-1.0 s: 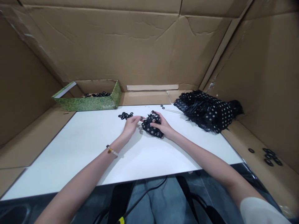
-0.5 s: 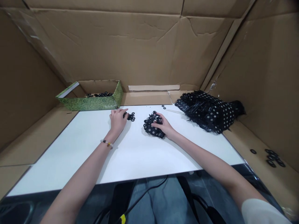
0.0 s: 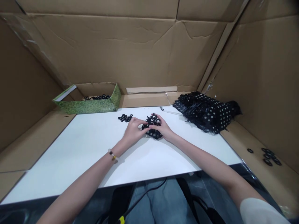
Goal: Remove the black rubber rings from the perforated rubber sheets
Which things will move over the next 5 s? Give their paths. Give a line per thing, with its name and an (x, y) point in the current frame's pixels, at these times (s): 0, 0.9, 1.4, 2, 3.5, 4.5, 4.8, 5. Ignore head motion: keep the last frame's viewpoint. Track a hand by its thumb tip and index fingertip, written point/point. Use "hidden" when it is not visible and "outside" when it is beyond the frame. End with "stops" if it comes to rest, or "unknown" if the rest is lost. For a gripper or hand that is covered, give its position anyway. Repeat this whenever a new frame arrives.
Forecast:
left hand: (149, 128)/(149, 125) (125, 116)/(126, 115) (151, 129)/(149, 126) (147, 124)/(149, 126) (144, 125)/(148, 123) (150, 129)/(150, 125) (147, 125)/(148, 124) (134, 116)/(136, 115)

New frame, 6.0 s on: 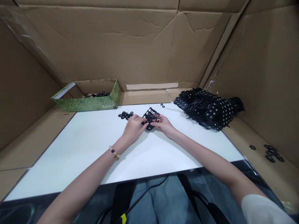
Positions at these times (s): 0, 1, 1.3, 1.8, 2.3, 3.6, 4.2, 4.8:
left hand: (148, 124)/(148, 122) (123, 113)/(125, 112) (149, 123)/(149, 121) (142, 118)/(143, 118) (130, 114)/(132, 112) (150, 125)/(152, 125) (140, 117)/(142, 117) (137, 117)/(137, 117)

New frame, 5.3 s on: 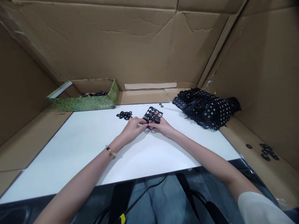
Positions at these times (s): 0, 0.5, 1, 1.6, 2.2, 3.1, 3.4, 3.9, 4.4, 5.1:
black rubber ring: hidden hidden (109, 137) (109, 137) (109, 137) (125, 114) hidden hidden hidden hidden
black rubber ring: hidden hidden hidden (136, 115) (113, 108) hidden hidden hidden hidden hidden
left hand: (147, 125)/(147, 125) (123, 111)/(124, 111) (148, 125)/(146, 123) (134, 115)/(135, 116) (112, 113)/(112, 111) (124, 117)/(124, 116) (134, 112)/(133, 113) (149, 127)/(142, 130) (144, 123)/(142, 128) (139, 120)/(142, 120)

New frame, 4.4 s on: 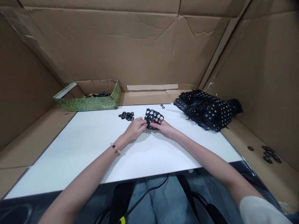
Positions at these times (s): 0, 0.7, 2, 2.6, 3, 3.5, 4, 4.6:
left hand: (146, 123)/(143, 128) (140, 120)/(143, 120) (146, 122)/(146, 123) (124, 112)/(124, 109) (125, 113)/(124, 114) (126, 113)/(126, 111) (149, 124)/(149, 125) (128, 112)/(131, 112)
right hand: (149, 124)/(152, 124) (153, 123)/(153, 118) (153, 123)/(152, 117) (156, 123)/(154, 118) (155, 123)/(154, 118) (154, 122)/(153, 118) (152, 121)/(153, 120) (155, 122)/(157, 121)

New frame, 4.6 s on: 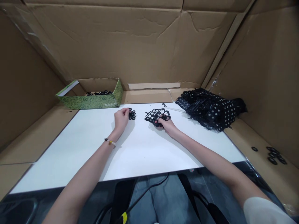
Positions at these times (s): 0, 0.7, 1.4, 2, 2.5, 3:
left hand: (129, 110)/(132, 111) (147, 120)/(148, 119) (147, 121)/(150, 120) (148, 120)/(148, 123) (125, 108)/(129, 109) (149, 121)/(148, 120)
right hand: (157, 121)/(158, 119) (156, 122)/(156, 120) (152, 121)/(155, 119) (152, 123)/(151, 120) (158, 124)/(155, 119) (156, 123)/(154, 118)

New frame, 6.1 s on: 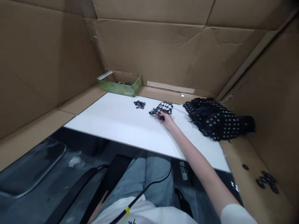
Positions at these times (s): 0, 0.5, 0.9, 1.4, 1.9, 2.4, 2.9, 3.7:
black perforated rubber sheet: (162, 110) (162, 111) (159, 111) (158, 109) (155, 110) (155, 111) (159, 109) (158, 109)
right hand: (160, 116)/(160, 112) (159, 117)/(160, 113) (158, 117)/(159, 112) (155, 115)/(156, 111) (157, 117)/(157, 110) (157, 117)/(157, 110) (156, 113)/(155, 111) (154, 113)/(156, 112)

